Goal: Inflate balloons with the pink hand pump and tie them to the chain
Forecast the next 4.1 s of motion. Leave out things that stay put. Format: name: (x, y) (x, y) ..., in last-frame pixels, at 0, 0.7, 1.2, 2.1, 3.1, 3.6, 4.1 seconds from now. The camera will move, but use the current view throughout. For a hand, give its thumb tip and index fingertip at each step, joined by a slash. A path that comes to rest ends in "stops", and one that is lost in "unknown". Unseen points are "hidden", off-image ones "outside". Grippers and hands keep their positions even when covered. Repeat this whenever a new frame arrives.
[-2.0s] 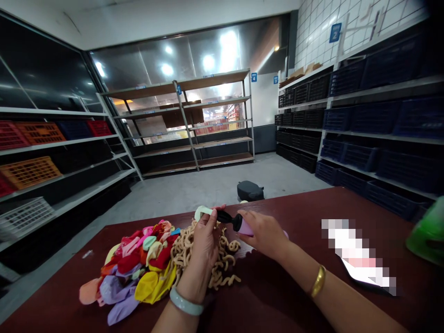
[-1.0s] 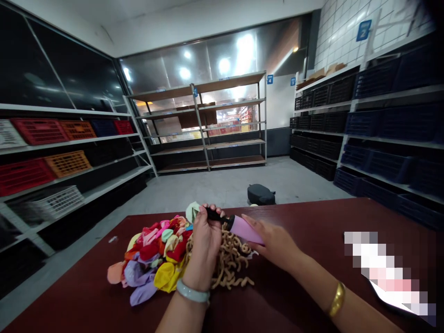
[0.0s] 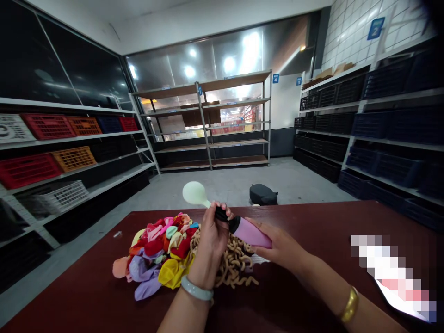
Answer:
pink hand pump: (253, 233) (253, 235) (251, 236) (251, 238) (256, 239) (259, 241) (259, 241)
pale green balloon: (194, 192) (195, 208) (196, 216) (189, 209) (186, 211) (160, 209) (187, 209)
left hand: (217, 204)/(219, 206) (211, 204)/(216, 210) (216, 204)/(218, 212) (219, 208)/(217, 218) (218, 209)/(216, 218) (196, 205)/(193, 212) (218, 207)/(217, 217)

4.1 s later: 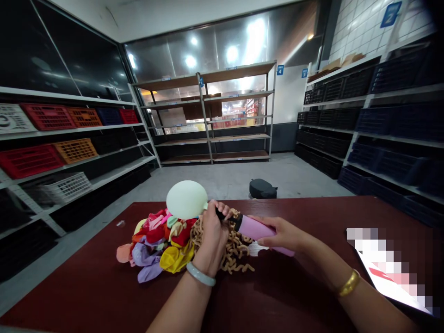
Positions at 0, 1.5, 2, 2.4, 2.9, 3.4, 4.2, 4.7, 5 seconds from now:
pink hand pump: (255, 230) (252, 230) (263, 232) (260, 231) (251, 230) (264, 230) (252, 228) (259, 224) (257, 227)
pale green balloon: (187, 200) (184, 199) (148, 200) (177, 199) (180, 197) (147, 199) (155, 194) (151, 208) (179, 204)
left hand: (217, 199)/(216, 207) (220, 199)/(219, 208) (191, 194)/(187, 201) (214, 198)/(211, 206) (219, 202)/(216, 209) (192, 196)/(188, 203) (204, 198)/(201, 205) (202, 198)/(201, 206) (225, 202)/(226, 213)
right hand: (260, 245)/(248, 217) (256, 249)/(245, 215) (273, 246)/(255, 219) (267, 246)/(252, 218) (257, 247)/(246, 215) (276, 245)/(258, 218) (254, 243)/(250, 222) (260, 232)/(263, 220) (255, 234)/(259, 223)

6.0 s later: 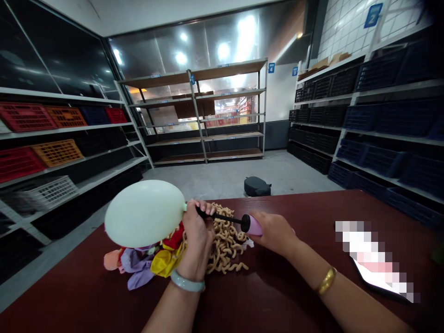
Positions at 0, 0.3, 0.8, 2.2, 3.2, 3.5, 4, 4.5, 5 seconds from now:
pale green balloon: (145, 213) (176, 201) (139, 197) (160, 209) (133, 197) (121, 207) (160, 206) (121, 213) (162, 208)
left hand: (198, 198)/(198, 208) (223, 203)/(225, 215) (201, 198)/(202, 209) (186, 196)/(183, 203) (196, 196)/(194, 205) (191, 197)/(189, 205) (228, 204)/(227, 215) (183, 196)/(180, 203) (221, 202)/(222, 212)

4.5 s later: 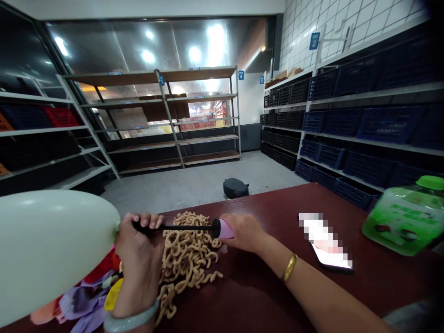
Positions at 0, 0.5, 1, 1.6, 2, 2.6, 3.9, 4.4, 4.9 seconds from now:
pink hand pump: (225, 229) (223, 234) (219, 236) (223, 233) (220, 236) (225, 231) (226, 231) (221, 237) (219, 237)
pale green balloon: (45, 250) (113, 232) (104, 222) (86, 226) (119, 225) (28, 249) (26, 245) (110, 230) (107, 217)
left hand: (143, 212)/(139, 222) (189, 213)/(191, 224) (180, 213)/(182, 224) (171, 211)/(173, 222) (191, 214)/(197, 226) (145, 211)/(146, 220) (153, 212)/(153, 221) (192, 215)/(196, 226) (185, 215)/(189, 222)
right hand: (221, 238)/(223, 222) (219, 244)/(220, 225) (217, 244)/(219, 226) (223, 240)/(223, 223) (218, 245)/(219, 227) (225, 238)/(225, 220) (224, 238)/(226, 223) (216, 247)/(218, 226) (214, 246)/(213, 219)

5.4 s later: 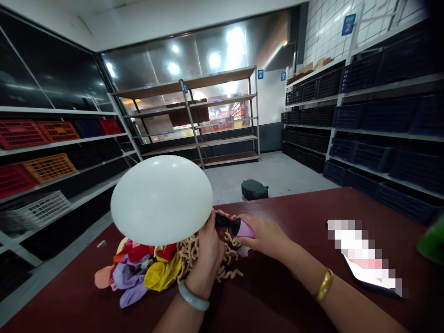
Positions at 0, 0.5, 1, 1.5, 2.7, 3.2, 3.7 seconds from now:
pink hand pump: (245, 228) (244, 230) (248, 229) (255, 233) (301, 231) stops
pale green balloon: (162, 200) (173, 188) (170, 193) (180, 191) (245, 180) (241, 173) (133, 175)
left hand: (216, 209)/(218, 213) (210, 209)/(214, 211) (210, 208)/(214, 210) (216, 210)/(220, 213) (251, 227)/(249, 240) (239, 221)/(240, 230) (166, 205)/(167, 211)
right hand: (238, 241)/(237, 217) (237, 241)/(237, 219) (240, 239)/(238, 216) (238, 235)/(240, 225) (244, 226)/(239, 233) (235, 212)/(234, 215) (197, 235)/(195, 235)

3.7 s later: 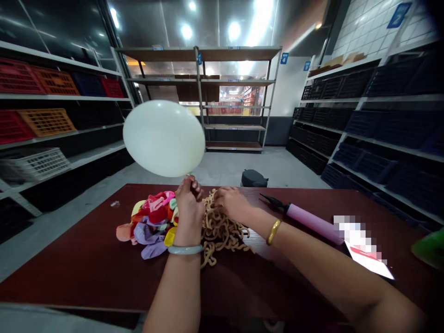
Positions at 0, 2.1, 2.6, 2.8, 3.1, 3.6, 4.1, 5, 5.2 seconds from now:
pale green balloon: (164, 139) (232, 155) (233, 147) (242, 148) (288, 147) (246, 159) (267, 165) (250, 164) (254, 160)
tan curly chain piece: hidden (230, 186) (206, 189) (231, 184) (247, 182) (267, 204) (252, 202) (261, 202) (261, 202)
left hand: (193, 175)/(193, 180) (232, 184)/(230, 188) (230, 186)/(222, 192) (246, 183)/(236, 188) (256, 181)/(248, 184) (259, 190)/(253, 190) (253, 189)/(253, 192) (259, 195)/(262, 198) (260, 194)/(263, 198)
right hand: (216, 208)/(213, 208) (233, 178)/(228, 180) (217, 180)/(215, 189) (240, 192)/(238, 189) (240, 189)/(240, 189) (263, 184)/(261, 190) (261, 200)/(256, 200) (266, 195)/(266, 196) (267, 194)/(266, 195)

